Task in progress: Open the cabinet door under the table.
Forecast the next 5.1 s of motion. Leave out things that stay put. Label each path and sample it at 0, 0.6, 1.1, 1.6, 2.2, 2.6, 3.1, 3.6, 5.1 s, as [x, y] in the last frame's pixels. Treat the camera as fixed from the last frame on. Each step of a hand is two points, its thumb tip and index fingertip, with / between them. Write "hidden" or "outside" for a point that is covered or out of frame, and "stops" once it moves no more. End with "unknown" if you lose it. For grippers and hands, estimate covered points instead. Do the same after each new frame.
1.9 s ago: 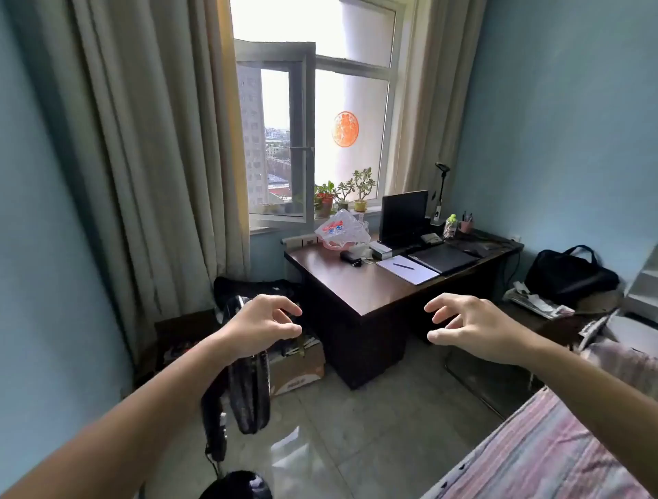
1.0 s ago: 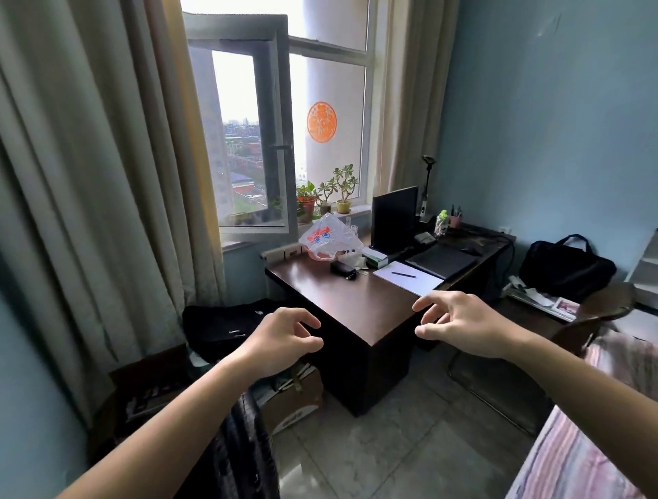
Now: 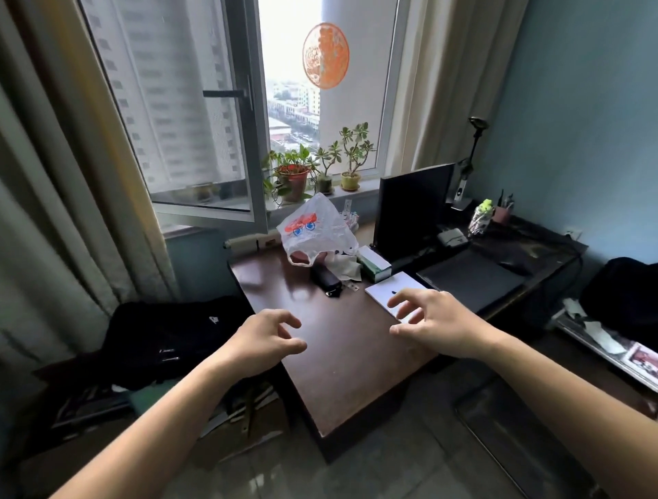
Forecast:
dark wooden cabinet door: [365, 424] [365, 424] [365, 424] [365, 424] [365, 424] [365, 424] [365, 424] [360, 415] [358, 489]
left hand: [308, 342]/[303, 326] [351, 297]/[345, 287] [392, 310]/[381, 305] [404, 341]/[393, 338] [427, 392]/[422, 395] [437, 453]/[419, 444] [416, 427]/[397, 400] [403, 417]/[385, 392] [416, 495]/[403, 479]
right hand: [390, 330]/[387, 308] [404, 283]/[396, 272] [437, 286]/[424, 278] [438, 319]/[435, 319] [448, 384]/[442, 380] [466, 419]/[456, 408] [435, 408]/[427, 392] [412, 396]/[409, 379] outside

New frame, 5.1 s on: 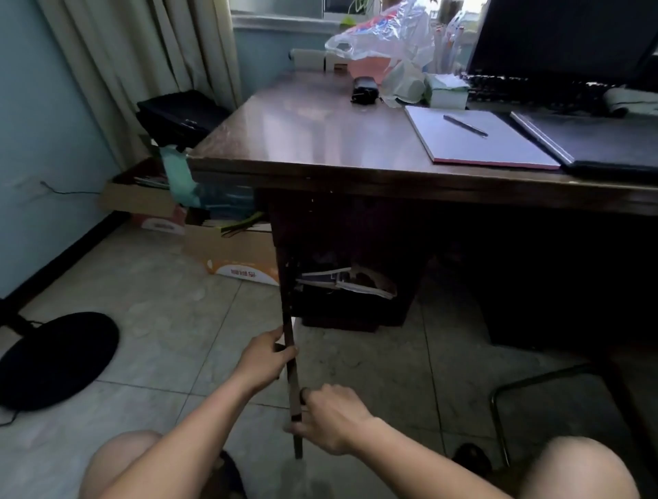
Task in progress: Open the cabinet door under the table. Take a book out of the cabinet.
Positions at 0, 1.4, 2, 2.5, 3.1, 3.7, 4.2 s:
dark wooden cabinet door: [291, 355] [253, 322] stops
left hand: [296, 348]/[298, 326] [313, 314]/[312, 305] [331, 287]/[330, 285] [350, 291]/[346, 281] [354, 276]/[350, 278] [354, 274]/[355, 278] [347, 305]/[346, 298]
right hand: [285, 421]/[306, 405] [374, 322]/[373, 311] [367, 303]/[366, 297] [367, 302]/[367, 297] [373, 299]/[373, 294] [375, 308]/[377, 304] [363, 323]/[369, 335]

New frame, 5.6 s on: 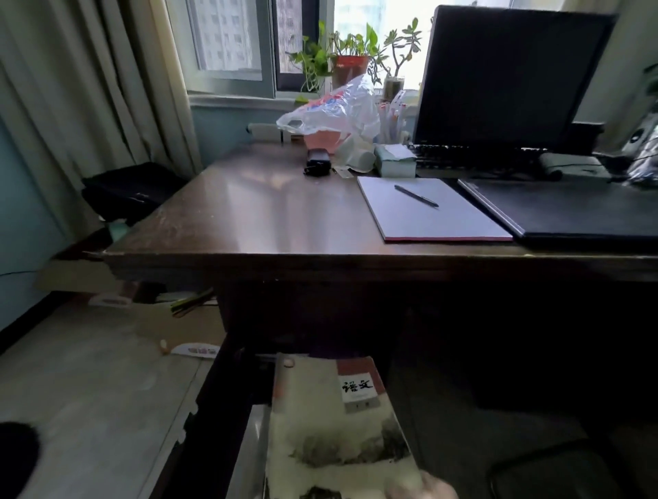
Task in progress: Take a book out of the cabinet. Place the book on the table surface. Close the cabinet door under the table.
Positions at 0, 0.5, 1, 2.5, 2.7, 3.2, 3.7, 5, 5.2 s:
dark wooden cabinet door: [211, 432] [211, 432] [211, 432] [211, 432] [211, 432] [211, 432] [213, 434] [309, 409] [309, 398]
beige Chinese textbook: hidden [330, 418] [286, 300] [300, 210] stops

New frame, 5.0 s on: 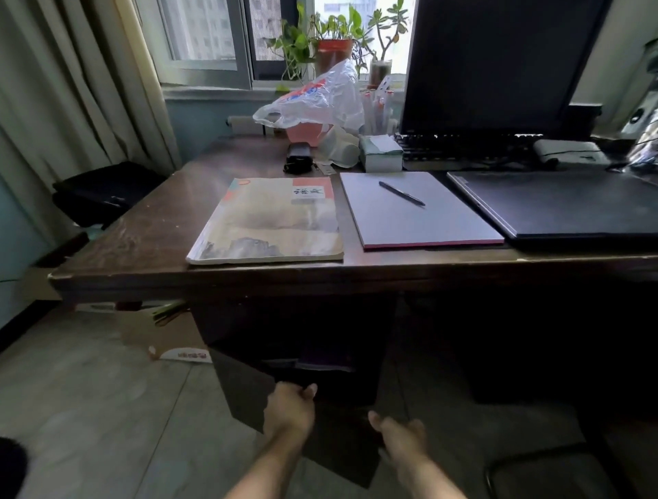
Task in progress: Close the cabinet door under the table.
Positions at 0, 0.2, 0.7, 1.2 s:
dark wooden cabinet door: [298, 417] [299, 400] [299, 373] [299, 373]
left hand: [312, 383]/[311, 408] [313, 376]/[314, 381] [321, 382]/[307, 339] [318, 380]/[317, 348]
right hand: [362, 421]/[399, 427] [370, 386]/[401, 399] [360, 371]/[370, 360] [375, 367]/[374, 352]

